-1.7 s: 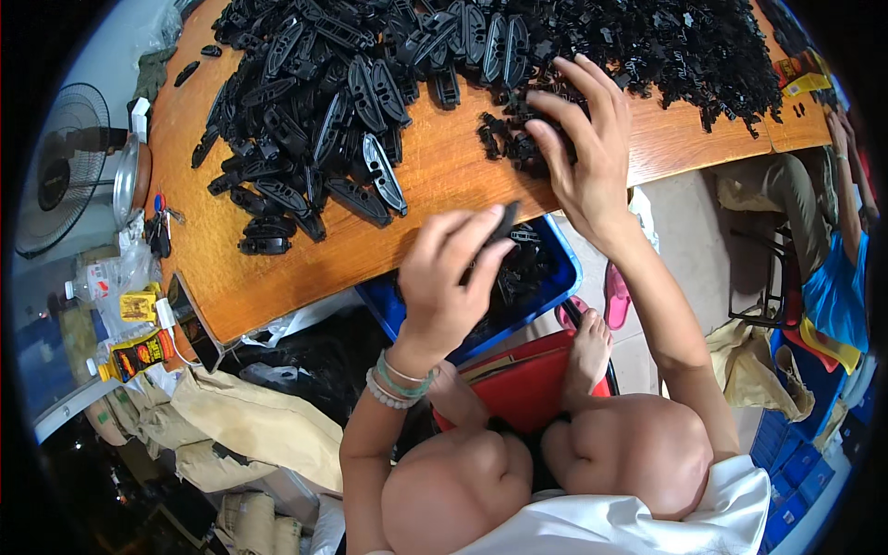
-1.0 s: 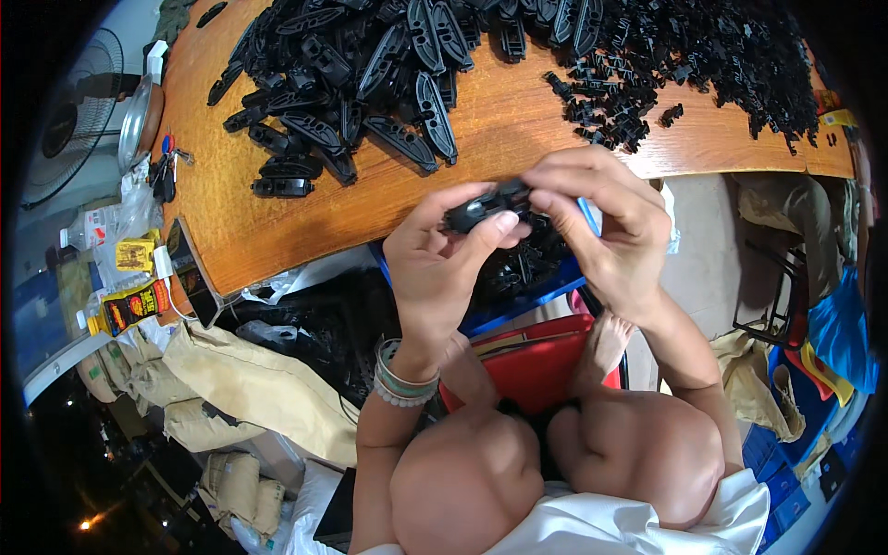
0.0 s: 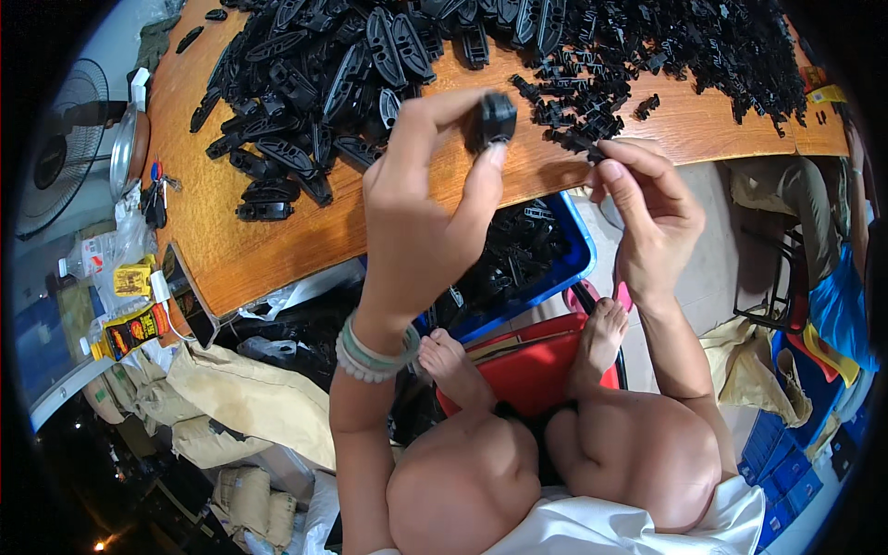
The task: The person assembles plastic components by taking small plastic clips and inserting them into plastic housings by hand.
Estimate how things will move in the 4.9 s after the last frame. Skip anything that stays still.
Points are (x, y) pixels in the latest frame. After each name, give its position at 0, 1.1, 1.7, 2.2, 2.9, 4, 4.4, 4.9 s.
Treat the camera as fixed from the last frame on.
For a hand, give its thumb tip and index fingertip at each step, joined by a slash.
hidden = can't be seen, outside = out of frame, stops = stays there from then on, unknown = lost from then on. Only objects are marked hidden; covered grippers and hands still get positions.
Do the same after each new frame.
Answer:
black oval plastic housing: (491, 122) (489, 253) hidden hidden hidden hidden hidden hidden
black oval plastic housing: (357, 153) (357, 153) (376, 175) (481, 220) (487, 242) hidden hidden hidden
black oval plastic housing: (390, 111) (390, 111) (390, 111) (390, 111) (390, 111) (475, 219) (498, 216) (484, 227)
small black plastic clip: (588, 148) (519, 237) hidden hidden hidden hidden hidden hidden
small black plastic clip: (647, 105) (647, 105) (650, 111) (596, 167) (510, 231) hidden hidden hidden
small black plastic clip: hidden hidden hidden hidden hidden (550, 193) (520, 216) (510, 228)
left hand: (486, 149)/(485, 106) (492, 263)/(491, 229) (397, 180)/(372, 173) (474, 256)/(460, 213) (500, 261)/(499, 237) (489, 238)/(467, 205) (511, 236)/(492, 189) (502, 244)/(496, 218)
right hand: (600, 170)/(598, 149) (527, 259)/(524, 224) (670, 137)/(656, 108) (604, 187)/(612, 169) (529, 254)/(528, 218) (570, 191)/(557, 164) (549, 219)/(545, 199) (540, 228)/(534, 209)

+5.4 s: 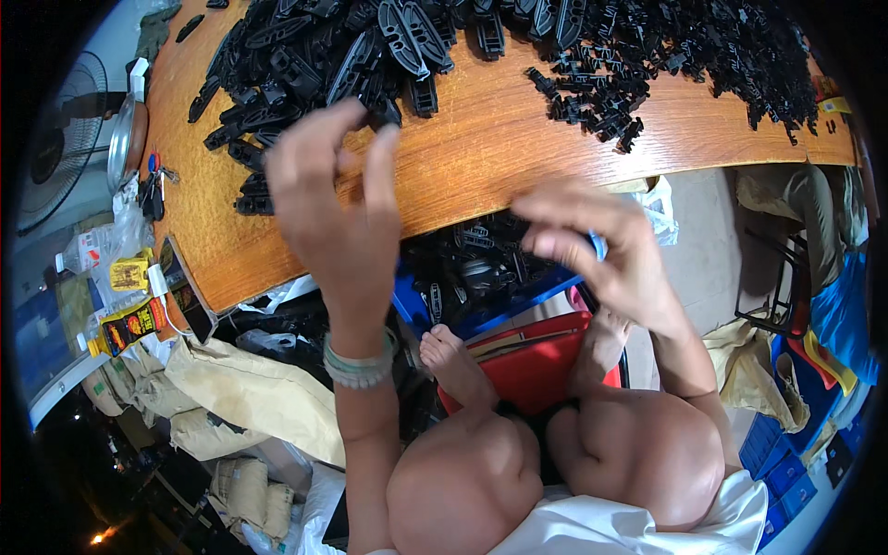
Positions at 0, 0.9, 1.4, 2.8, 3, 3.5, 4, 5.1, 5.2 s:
black oval plastic housing: hidden (506, 188) (507, 219) hidden hidden hidden hidden hidden hidden
black oval plastic housing: hidden hidden hidden (411, 169) (458, 179) (496, 203) (512, 228) hidden hidden
black oval plastic housing: (400, 39) (400, 39) (400, 39) (400, 39) (400, 39) (400, 39) (400, 39) (469, 161) (481, 165)
small black plastic clip: hidden (545, 171) (531, 209) hidden hidden hidden hidden hidden hidden
small black plastic clip: hidden hidden hidden (529, 111) (536, 135) (528, 190) (521, 217) hidden hidden
small black plastic clip: hidden hidden hidden hidden hidden hidden hidden (562, 81) (542, 111)
left hand: (386, 138)/(361, 114) (505, 209)/(486, 167) (540, 239)/(515, 174) (407, 188)/(390, 172) (456, 209)/(432, 169) (500, 217)/(490, 181) (511, 238)/(514, 204) (471, 172)/(445, 169) (498, 173)/(459, 167)
right hand: (535, 255)/(521, 230) (571, 183)/(564, 158) (561, 205)/(553, 185) (543, 127)/(536, 106) (564, 133)/(550, 107) (558, 196)/(555, 176) (558, 225)/(552, 197) (580, 99)/(562, 78) (565, 132)/(543, 105)

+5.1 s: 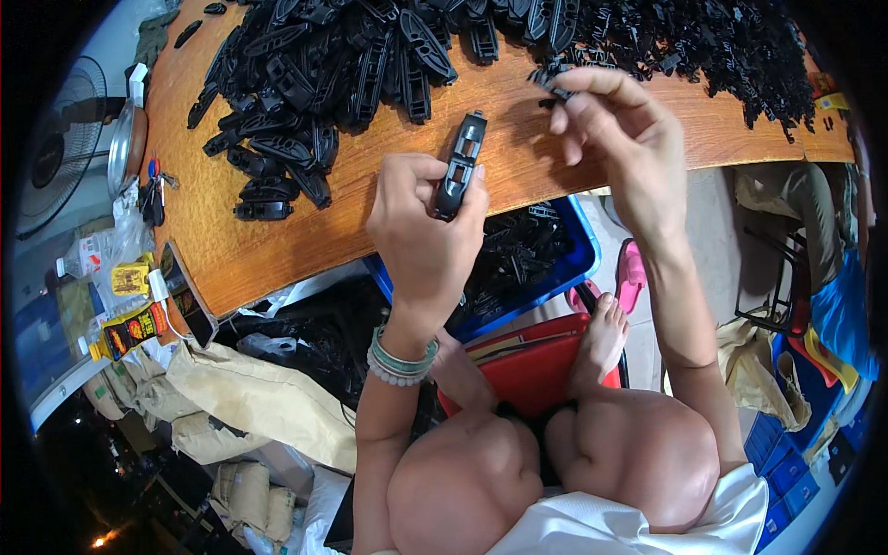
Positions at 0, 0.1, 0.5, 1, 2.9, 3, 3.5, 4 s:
black oval plastic housing: (461, 165) (472, 169) (524, 220) (495, 219) hidden hidden hidden hidden
black oval plastic housing: hidden hidden hidden hidden (494, 201) (494, 200) (517, 209) hidden
black oval plastic housing: (426, 46) (426, 46) (426, 46) (426, 46) (426, 46) (426, 46) (426, 46) (478, 80)
small black plastic clip: (552, 83) (533, 114) (504, 182) (524, 206) hidden hidden hidden hidden
small black plastic clip: hidden hidden (561, 102) (561, 102) (522, 188) (524, 186) (535, 197) hidden
left hand: (465, 176)/(438, 173) (491, 177)/(452, 172) (534, 223)/(498, 140) unknown
right hand: (570, 101)/(553, 80) (556, 134)/(534, 108) (534, 174)/(513, 152) (546, 192)/(543, 190) (549, 184)/(544, 163) (550, 190)/(546, 169) (553, 215)/(546, 179) (588, 88)/(594, 78)

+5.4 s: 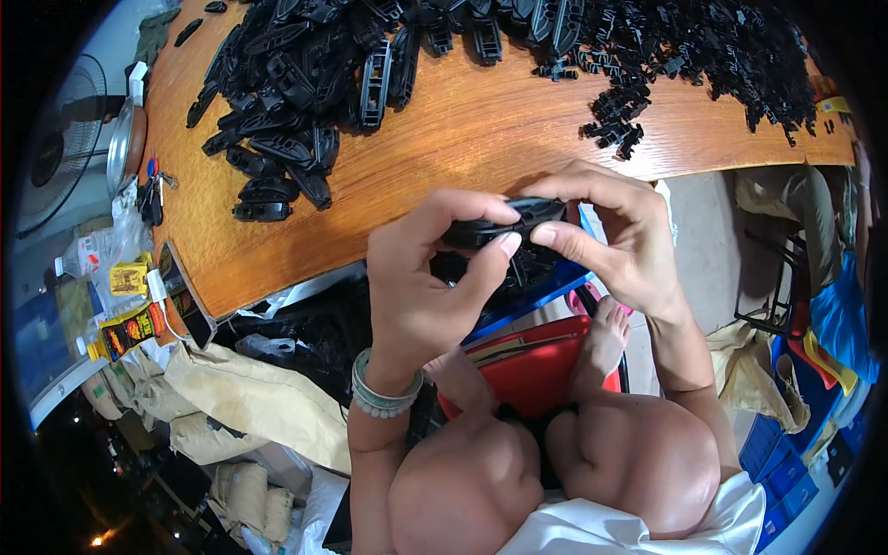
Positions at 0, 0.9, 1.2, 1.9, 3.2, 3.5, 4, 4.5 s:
black oval plastic housing: (375, 86) (399, 116) (443, 181) (523, 197) hidden hidden hidden hidden
black oval plastic housing: hidden hidden hidden hidden (409, 74) (410, 125) (508, 197) (534, 226)
small black plastic clip: hidden (572, 125) (557, 93) (531, 180) hidden hidden hidden hidden
small black plastic clip: hidden hidden hidden (619, 140) (619, 142) (610, 143) (610, 166) (573, 199)
left hand: (498, 242)/(496, 214) (412, 150)/(365, 115) (474, 194)/(446, 157) (532, 217)/(493, 136) (425, 82)/(391, 90) (434, 154)/(398, 139) (507, 221)/(488, 188) (542, 252)/(531, 206)
right hand: (535, 234)/(530, 192) (595, 123)/(591, 109) (572, 102)/(571, 89) (558, 174)/(547, 168) (625, 166)/(617, 150) (631, 163)/(625, 147) (637, 151)/(622, 113) (599, 209)/(599, 183)

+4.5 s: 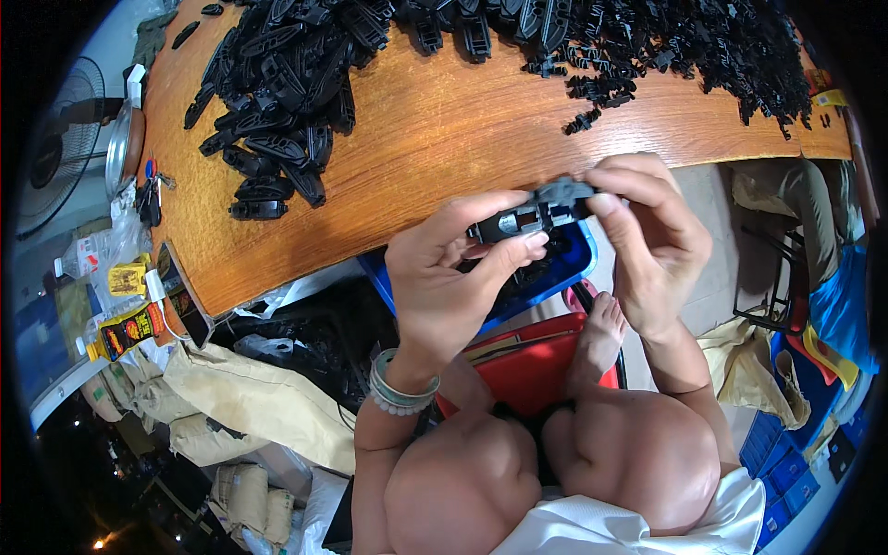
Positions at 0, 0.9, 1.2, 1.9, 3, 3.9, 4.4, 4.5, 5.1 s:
black oval plastic housing: hidden hidden hidden (449, 111) (520, 223) (509, 266) hidden hidden hidden
black oval plastic housing: hidden hidden hidden hidden (457, 103) (457, 103) (469, 125) (491, 147) (514, 194)
small black plastic clip: (563, 191) (547, 212) (549, 210) hidden hidden hidden hidden hidden hidden
small black plastic clip: (581, 121) (581, 121) (581, 121) (592, 136) (538, 213) hidden hidden hidden hidden
small black plastic clip: hidden hidden hidden hidden hidden hidden (621, 111) (602, 130) (543, 186)
left hand: (533, 246)/(521, 200) (533, 233)/(526, 197) (535, 234)/(533, 203) (469, 127)/(444, 105) (541, 237)/(530, 190) (475, 179)/(481, 165) (469, 151)/(450, 137) (482, 171)/(466, 147) (521, 200)/(520, 169)
right hand: (590, 202)/(589, 175) (577, 215)/(570, 200) (564, 232)/(564, 196) (608, 136)/(596, 104) (566, 215)/(561, 198) (557, 258)/(540, 238) (621, 127)/(626, 108) (607, 152)/(613, 125) (561, 197)/(559, 170)

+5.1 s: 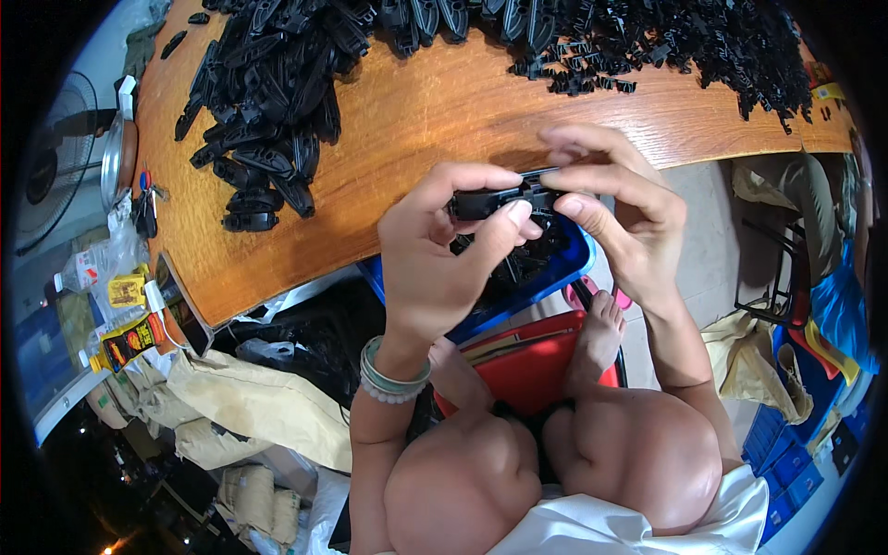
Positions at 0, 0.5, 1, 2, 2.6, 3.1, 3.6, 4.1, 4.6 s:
black oval plastic housing: hidden hidden hidden (433, 168) (480, 215) (507, 265) hidden hidden hidden
black oval plastic housing: hidden hidden hidden (462, 86) (462, 86) (462, 86) (468, 76) (458, 142) (483, 214)
small black plastic clip: hidden hidden hidden (535, 147) (510, 199) hidden hidden hidden hidden
small black plastic clip: hidden hidden hidden hidden (452, 151) (452, 151) (499, 162) (551, 178) (514, 205)
left hand: (512, 206)/(510, 174) (547, 62)/(522, 12) (537, 63)/(505, 18) (428, 178)/(421, 147) (499, 231)/(490, 184) (478, 242)/(484, 213) (453, 98)/(442, 79) (472, 179)/(459, 154) (521, 225)/(496, 186)
right hand: (553, 202)/(550, 175) (567, 205)/(555, 178) (516, 106)/(538, 25) (558, 150)/(541, 116) (545, 200)/(542, 179) (542, 247)/(534, 215) (463, 164)/(460, 147) (559, 173)/(538, 135) (545, 204)/(537, 181)

